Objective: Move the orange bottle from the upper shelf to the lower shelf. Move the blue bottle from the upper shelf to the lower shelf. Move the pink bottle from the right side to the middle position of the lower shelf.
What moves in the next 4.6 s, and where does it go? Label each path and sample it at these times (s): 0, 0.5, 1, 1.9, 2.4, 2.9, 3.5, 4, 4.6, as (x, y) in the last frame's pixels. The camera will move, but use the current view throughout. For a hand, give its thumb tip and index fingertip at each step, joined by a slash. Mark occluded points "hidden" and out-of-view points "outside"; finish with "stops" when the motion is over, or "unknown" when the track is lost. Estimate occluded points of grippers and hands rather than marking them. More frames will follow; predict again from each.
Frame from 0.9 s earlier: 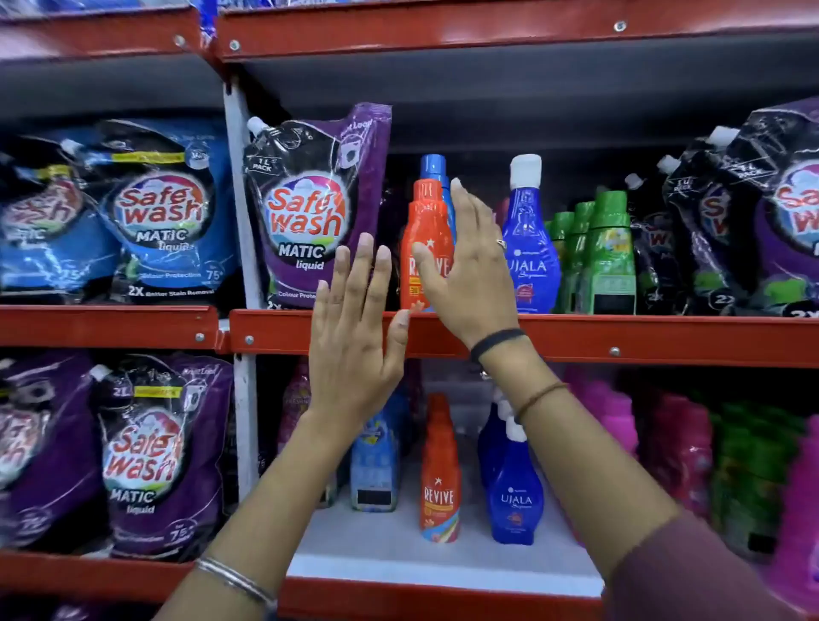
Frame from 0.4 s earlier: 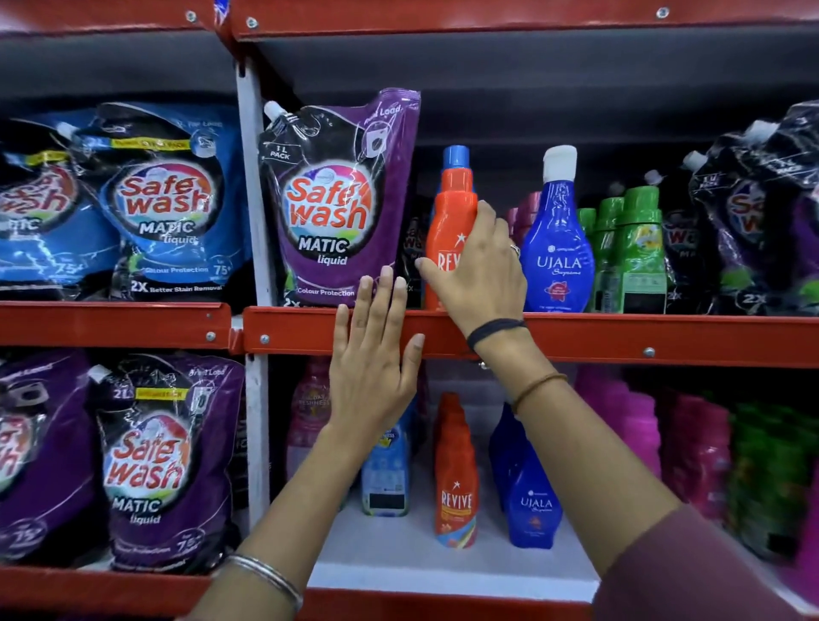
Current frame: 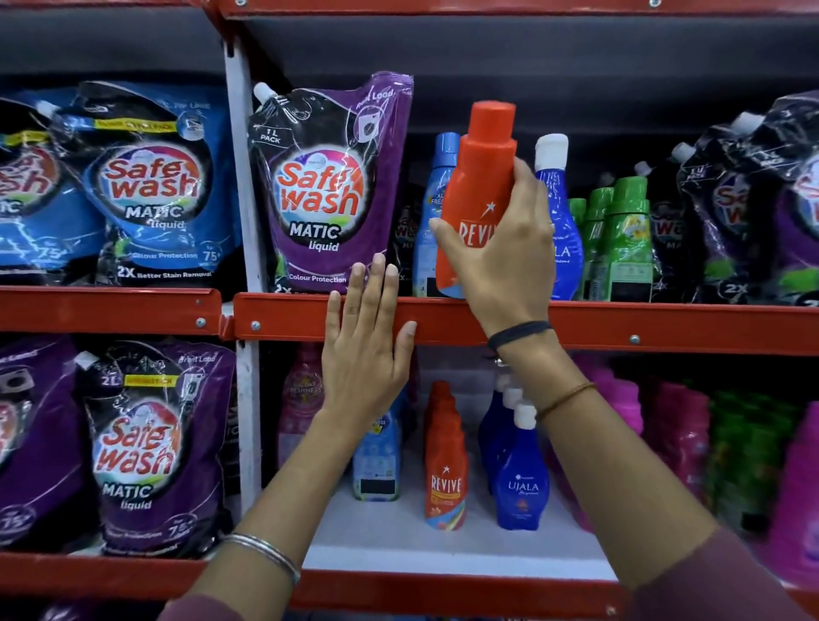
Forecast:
orange Revive bottle: (477, 202) (483, 400) (458, 491) (452, 501) stops
dark blue Ujala bottle: (554, 228) (554, 228) (554, 228) (554, 228) (554, 228) (651, 213) (563, 462) (537, 496) (538, 497)
left hand: (407, 316)/(385, 264) (430, 319)/(411, 268) (429, 319)/(409, 268) (431, 317)/(411, 264) (473, 315)/(453, 264) (472, 316)/(453, 265) (497, 320)/(476, 267) stops
right hand: (435, 215)/(511, 158) (445, 401)/(501, 345) (429, 499)/(471, 460) (544, 365)/(573, 355) (498, 262)/(576, 221) (571, 239)/(667, 210) (521, 493)/(579, 455) (501, 525)/(556, 491) (684, 481)/(734, 466)

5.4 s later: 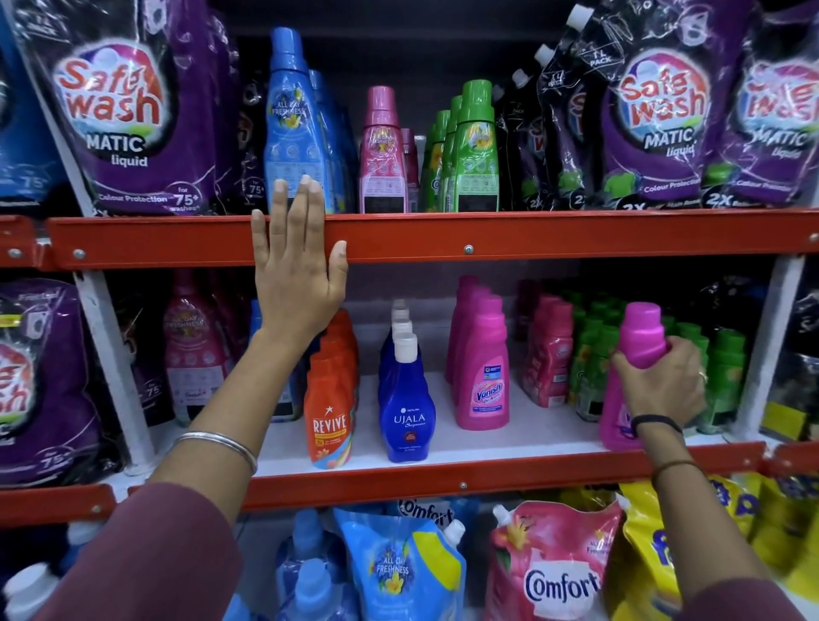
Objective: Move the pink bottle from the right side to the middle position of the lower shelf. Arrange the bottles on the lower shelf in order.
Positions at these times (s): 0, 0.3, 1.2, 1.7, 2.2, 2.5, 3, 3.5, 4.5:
pink Vanish bottle: (633, 375) (582, 358) (488, 381) stops
left hand: (338, 232)/(308, 181) (338, 233)/(307, 182) (338, 236)/(312, 186) (465, 359)/(462, 312) (480, 401)/(466, 385) (489, 397)/(477, 381) (486, 401)/(475, 383) (381, 409)/(382, 386) (278, 411)/(296, 383)
right hand: (619, 354)/(668, 346) (566, 329)/(617, 328) (468, 343)/(520, 344) (533, 370)/(517, 380) (534, 399)/(513, 399) (549, 397)/(520, 397) (550, 396)/(522, 405) (454, 398)/(435, 391) (363, 422)/(358, 397)

